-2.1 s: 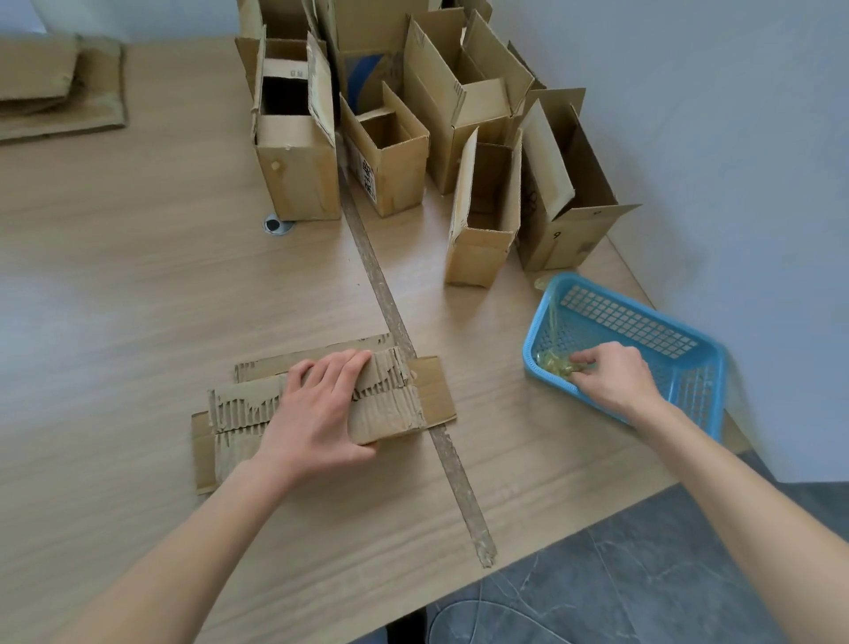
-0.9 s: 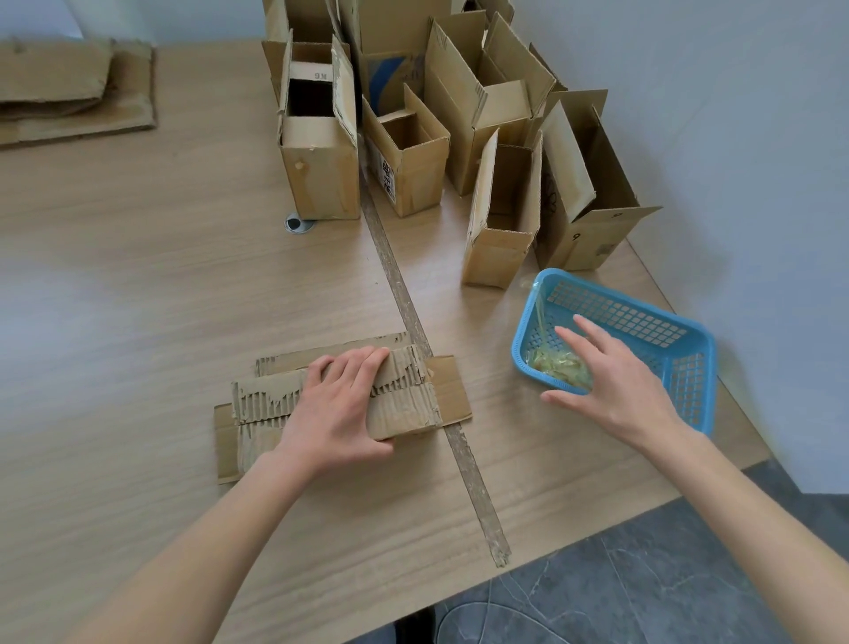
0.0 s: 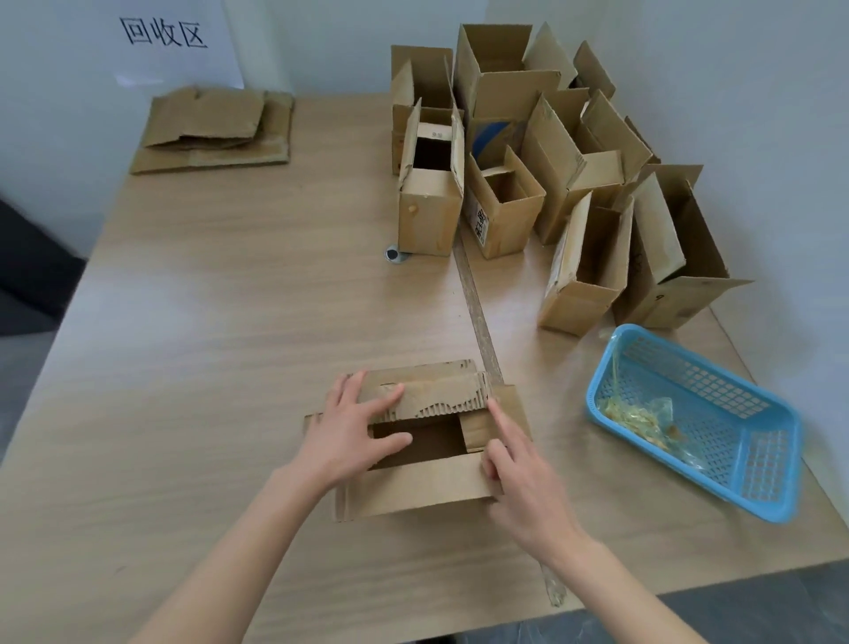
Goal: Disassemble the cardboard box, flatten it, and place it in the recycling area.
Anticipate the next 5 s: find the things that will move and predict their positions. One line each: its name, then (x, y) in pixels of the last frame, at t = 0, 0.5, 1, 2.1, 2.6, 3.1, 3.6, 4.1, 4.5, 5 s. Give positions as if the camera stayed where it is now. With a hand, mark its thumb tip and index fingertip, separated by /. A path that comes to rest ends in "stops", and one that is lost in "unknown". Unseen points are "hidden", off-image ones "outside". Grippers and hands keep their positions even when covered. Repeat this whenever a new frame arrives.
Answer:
small cardboard box with torn corrugated flaps: (414, 438) (410, 433) (425, 376) (418, 429) (411, 424) (412, 423) (412, 422) (409, 460) (208, 372) hidden
left hand: (411, 432)/(403, 385) (371, 437)/(379, 380) (338, 391)/(350, 323) (404, 465)/(390, 438) (405, 452)/(394, 412) (403, 455)/(390, 412) (399, 449)/(366, 398) (366, 507)/(294, 446) (139, 457)/(16, 372) unknown
right hand: (493, 505)/(495, 478) (455, 427)/(487, 370) (524, 291)/(515, 300) (501, 422)/(519, 407) (458, 409)/(458, 373) (459, 412)/(456, 373) (463, 409)/(473, 365) (478, 467)/(503, 402) (322, 362)/(350, 286) outside

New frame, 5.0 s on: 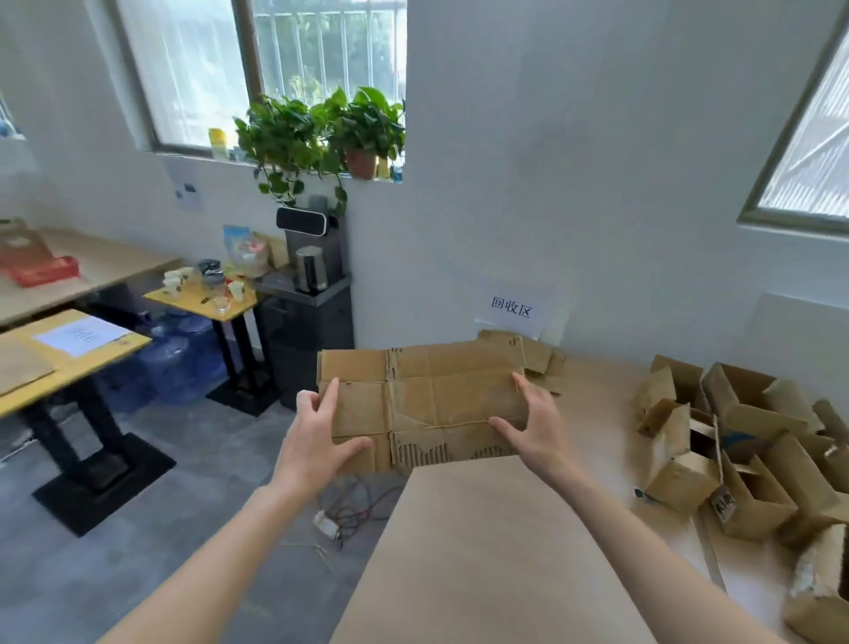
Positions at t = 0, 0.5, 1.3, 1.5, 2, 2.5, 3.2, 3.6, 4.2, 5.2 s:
small cardboard box with torn corrugated flaps: (423, 404) (316, 368) (359, 293) (395, 293) (439, 302) (471, 341) (515, 392) (512, 397) (513, 362) (511, 354)
left hand: (371, 438)/(327, 375) (227, 394)/(182, 337) (289, 279)/(268, 243) (324, 270)/(310, 239) (367, 264)/(364, 239) (418, 293)/(419, 272) (483, 345)/(477, 329) (486, 349)/(479, 334) (485, 316)/(485, 304) (497, 337)/(512, 299)
right hand: (492, 423)/(515, 377) (348, 371)/(378, 329) (368, 279)/(395, 255) (396, 276)/(422, 256) (423, 276)/(451, 261) (465, 308)/(498, 304) (535, 358)/(555, 354) (537, 362)/(554, 359) (522, 324)/(533, 318) (533, 361)/(563, 347)

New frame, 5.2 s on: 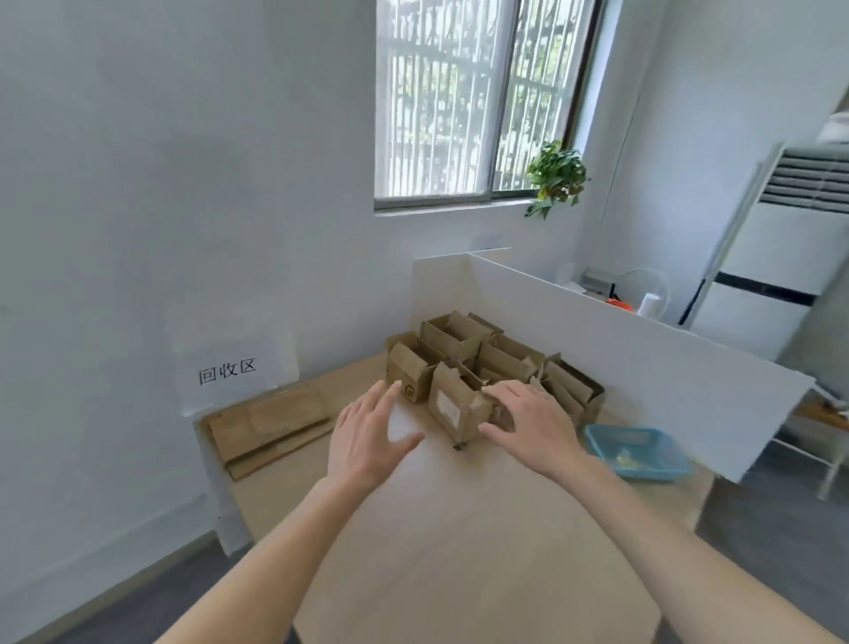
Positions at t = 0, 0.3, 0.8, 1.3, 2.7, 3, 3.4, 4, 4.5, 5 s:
narrow taped cardboard box with red print and white label: hidden (557, 410) (557, 410) (557, 410) (553, 404) (559, 402) (556, 402) (565, 434) (602, 477) (604, 525)
left hand: (423, 425)/(394, 372) (611, 460)/(573, 404) (673, 454)/(635, 405) (630, 407)/(599, 376) (581, 419)/(561, 404) (577, 414)/(557, 394) (571, 404)/(546, 373) (598, 428)/(547, 434) (642, 486)/(577, 476) (622, 523)/(599, 544)
right hand: (480, 421)/(483, 388) (691, 463)/(686, 423) (739, 453)/(735, 422) (672, 399)/(666, 380) (592, 419)/(579, 397) (592, 414)/(580, 398) (582, 410)/(574, 381) (604, 438)/(588, 405) (633, 460)/(621, 444) (629, 506)/(611, 481)

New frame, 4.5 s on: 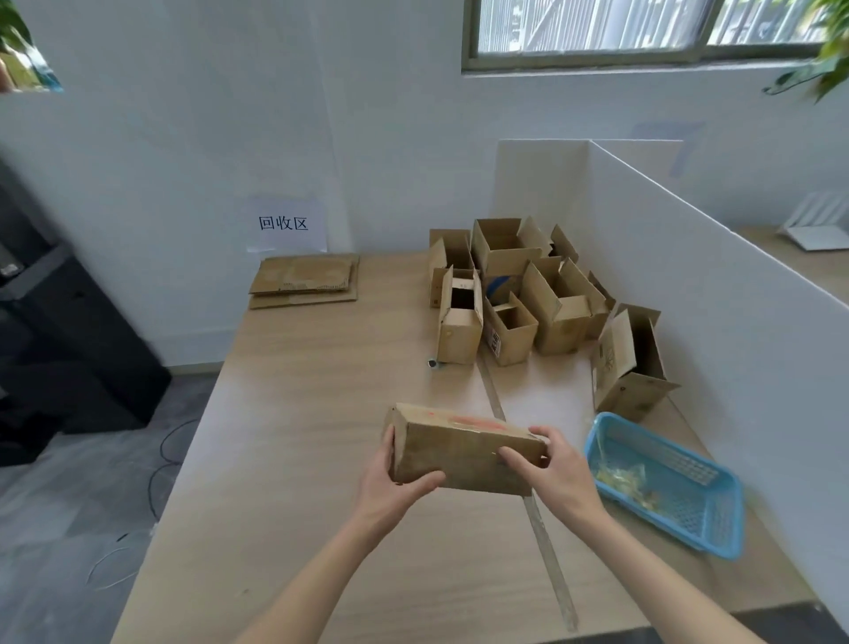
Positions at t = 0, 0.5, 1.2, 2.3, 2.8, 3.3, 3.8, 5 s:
narrow taped cardboard box with red print and white label: (467, 451) (463, 506) (453, 502) (455, 505) (453, 504) (443, 524) stops
left hand: (448, 477)/(405, 424) (441, 510)/(425, 518) (473, 523)/(448, 471) (472, 525)/(452, 472) (470, 523)/(451, 471) (465, 546)/(446, 492) stops
right hand: (504, 451)/(528, 430) (493, 506)/(513, 472) (497, 502)/(505, 489) (516, 513)/(510, 485) (511, 520)/(509, 488) (504, 525)/(503, 521) (511, 527)/(508, 530) (510, 531)/(508, 533)

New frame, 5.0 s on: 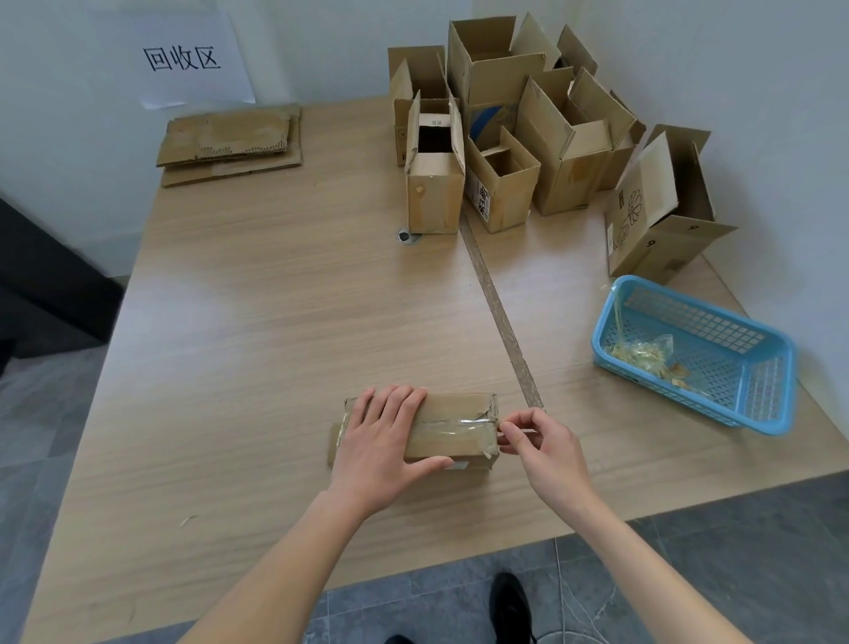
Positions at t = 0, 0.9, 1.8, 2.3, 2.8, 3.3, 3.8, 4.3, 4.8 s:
right hand: (506, 427)/(504, 430) (505, 419)/(506, 397) (502, 437)/(499, 424) (502, 431)/(496, 421) (502, 428)/(497, 428) (499, 428)/(495, 431) (498, 429)/(497, 433) (498, 427)/(490, 436) (503, 433)/(495, 416)

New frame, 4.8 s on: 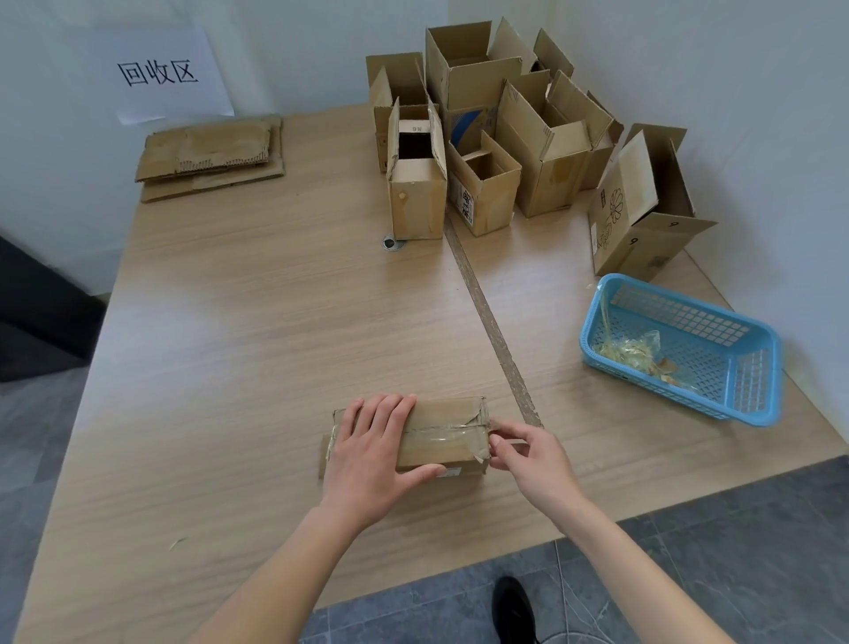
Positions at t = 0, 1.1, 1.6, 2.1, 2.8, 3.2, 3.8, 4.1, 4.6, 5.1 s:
right hand: (494, 438)/(486, 421) (493, 434)/(488, 431) (492, 435)/(488, 442) (489, 432)/(489, 440) (494, 431)/(493, 421) (491, 432)/(488, 436) (487, 432)/(488, 447) (492, 432)/(489, 446) (493, 438)/(488, 431) (490, 434)/(486, 442)

